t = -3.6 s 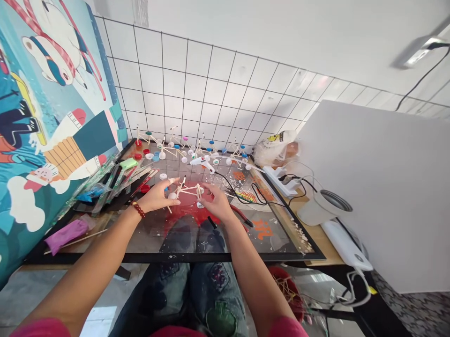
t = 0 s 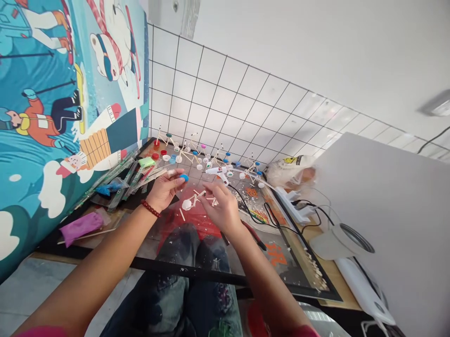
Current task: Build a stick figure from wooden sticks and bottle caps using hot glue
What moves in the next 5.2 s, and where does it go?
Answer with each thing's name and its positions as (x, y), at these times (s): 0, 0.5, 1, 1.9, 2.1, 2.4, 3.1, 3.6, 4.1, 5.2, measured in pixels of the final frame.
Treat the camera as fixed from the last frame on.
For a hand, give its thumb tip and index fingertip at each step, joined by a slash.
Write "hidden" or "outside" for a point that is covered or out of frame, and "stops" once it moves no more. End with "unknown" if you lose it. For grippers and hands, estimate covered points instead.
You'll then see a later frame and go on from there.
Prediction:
blue bottle cap: (184, 178) (223, 181) (227, 189) (219, 194) (218, 194) (217, 195) (221, 195) (217, 195) stops
left hand: (186, 180)/(183, 172) (194, 185)/(190, 176) (223, 219)/(220, 213) (220, 209)/(219, 203) stops
right hand: (202, 196)/(199, 187) (220, 186)/(219, 181) (227, 193)/(225, 187) (220, 197)/(217, 192) (219, 197)/(216, 192) (219, 198)/(215, 193) (221, 198)/(221, 190) (219, 197)/(214, 193) stops

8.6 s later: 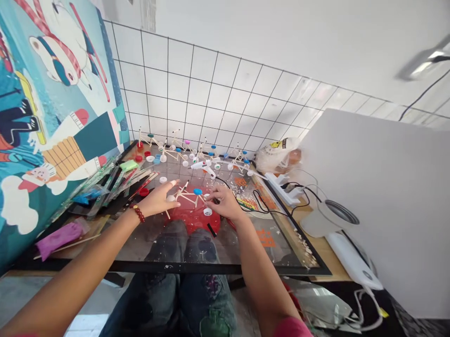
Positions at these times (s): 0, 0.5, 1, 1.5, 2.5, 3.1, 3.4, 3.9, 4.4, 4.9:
left hand: (181, 204)/(180, 181) (181, 205)/(182, 186) (179, 205)/(181, 189) (179, 206)/(183, 191) (193, 220)/(194, 205) (201, 204)/(192, 192) (201, 201)/(192, 190) (203, 201)/(195, 192) unknown
right hand: (205, 203)/(205, 202) (204, 204)/(204, 204) (202, 198)/(202, 188) (194, 198)/(192, 189) (204, 202)/(199, 182) (201, 197)/(196, 189) stops

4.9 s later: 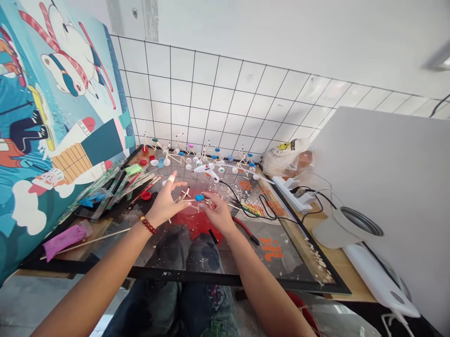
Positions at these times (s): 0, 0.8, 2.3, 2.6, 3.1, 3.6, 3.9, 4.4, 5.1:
left hand: (190, 201)/(178, 171) (198, 200)/(189, 175) (196, 198)/(191, 181) (197, 199)/(194, 183) (195, 205)/(192, 184) (192, 201)/(191, 185) (192, 200)/(191, 185) (192, 200)/(191, 185) (184, 195)/(178, 176)

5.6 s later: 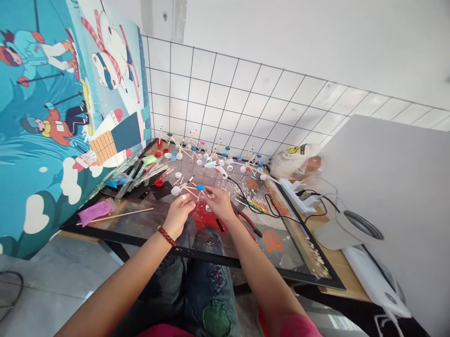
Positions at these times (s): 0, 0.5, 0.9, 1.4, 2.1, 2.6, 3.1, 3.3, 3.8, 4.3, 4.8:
left hand: (198, 204)/(194, 195) (203, 203)/(202, 198) (205, 204)/(204, 198) (191, 199)/(188, 191) (200, 187)/(196, 186) stops
right hand: (202, 196)/(202, 188) (200, 190)/(199, 185) (201, 190)/(200, 186) (205, 195)/(207, 190) (207, 192)/(206, 193) (206, 190)/(207, 183) (202, 192)/(199, 183) (201, 193)/(198, 183) (202, 195)/(202, 181) (201, 194)/(199, 182) (202, 194)/(207, 175)

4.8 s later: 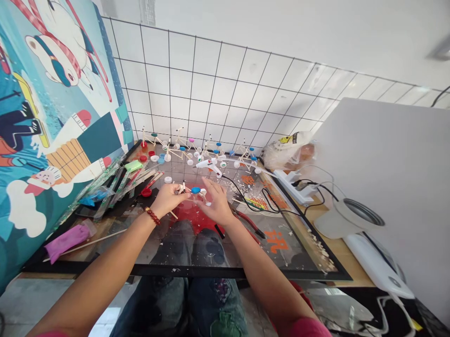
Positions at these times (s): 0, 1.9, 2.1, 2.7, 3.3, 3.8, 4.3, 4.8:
wooden stick frame with white bottle cap wheels: (189, 193) (172, 159) (165, 150) (173, 140) (203, 156) (203, 159) stops
blue bottle cap: (195, 190) (178, 152) (171, 142) (177, 131) (208, 151) (208, 155) stops
white hot glue gun: (208, 164) (208, 164) (208, 164) (214, 160) (238, 183) (232, 186) (230, 189) (224, 193)
left hand: (192, 195)/(190, 195) (165, 171)/(161, 161) (164, 164)/(160, 156) (170, 153)/(165, 147) (196, 167)/(195, 159) (196, 168)/(195, 161) (196, 169)/(195, 159) (179, 171)/(182, 165)
right hand: (195, 201)/(199, 179) (212, 196)/(214, 182) (215, 195)/(215, 183) (217, 168)/(216, 165) (238, 189)/(237, 187) (232, 193)/(231, 191) (231, 196)/(230, 194) (227, 200)/(227, 199)

